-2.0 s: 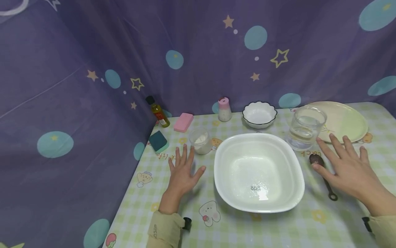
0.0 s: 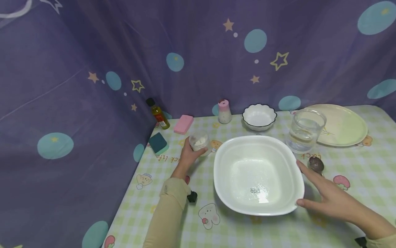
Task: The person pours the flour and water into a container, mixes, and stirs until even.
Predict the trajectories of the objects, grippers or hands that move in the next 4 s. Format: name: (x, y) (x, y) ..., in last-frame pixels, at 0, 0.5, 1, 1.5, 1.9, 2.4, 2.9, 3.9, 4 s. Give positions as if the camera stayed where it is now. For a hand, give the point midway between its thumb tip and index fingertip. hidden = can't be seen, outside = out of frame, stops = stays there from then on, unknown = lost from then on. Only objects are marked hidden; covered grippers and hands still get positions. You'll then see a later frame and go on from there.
small clear cup of flour: (200, 143) (199, 143) (196, 142) (194, 138) (201, 138) (215, 139) (225, 142) (238, 148) (239, 148)
left hand: (194, 141) (194, 142) (191, 141) (191, 138) (199, 138) (211, 140) (218, 141) (228, 148) (228, 149)

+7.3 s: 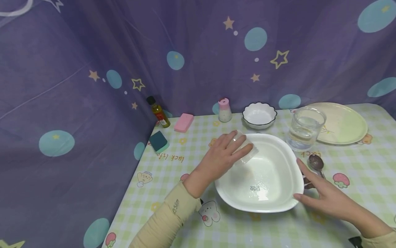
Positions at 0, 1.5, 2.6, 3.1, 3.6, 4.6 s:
small clear cup of flour: (246, 152) (246, 153) (246, 152) (242, 150) (231, 139) (200, 129)
left hand: (238, 147) (237, 149) (238, 148) (234, 148) (225, 140) (194, 127)

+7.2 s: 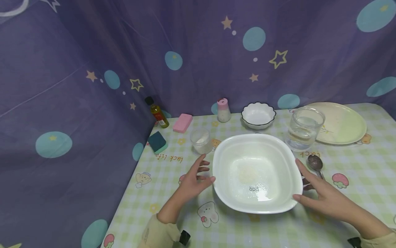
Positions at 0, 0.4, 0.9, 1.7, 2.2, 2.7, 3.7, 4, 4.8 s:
left hand: (206, 164) (215, 176) (216, 179) stops
right hand: (290, 177) (290, 177) (291, 176) (316, 142) (311, 132) (306, 128) (302, 126) stops

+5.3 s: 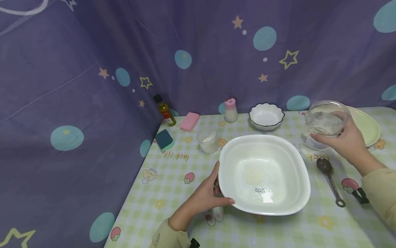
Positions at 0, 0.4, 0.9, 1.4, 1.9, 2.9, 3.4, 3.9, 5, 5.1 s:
large clear water cup: (327, 121) (325, 122) (316, 126) (304, 130) (295, 135) (288, 140) stops
right hand: (319, 123) (317, 122) (310, 129) (301, 134) (294, 138) (289, 140) stops

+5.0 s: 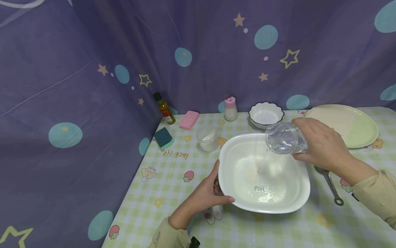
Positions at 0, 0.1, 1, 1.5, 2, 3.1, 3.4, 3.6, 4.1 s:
large clear water cup: (286, 138) (286, 138) (288, 136) (297, 128) (310, 122) (309, 129) (312, 130) stops
right hand: (289, 139) (289, 139) (290, 138) (296, 131) (304, 126) (304, 129) (305, 130) (307, 131) (316, 132)

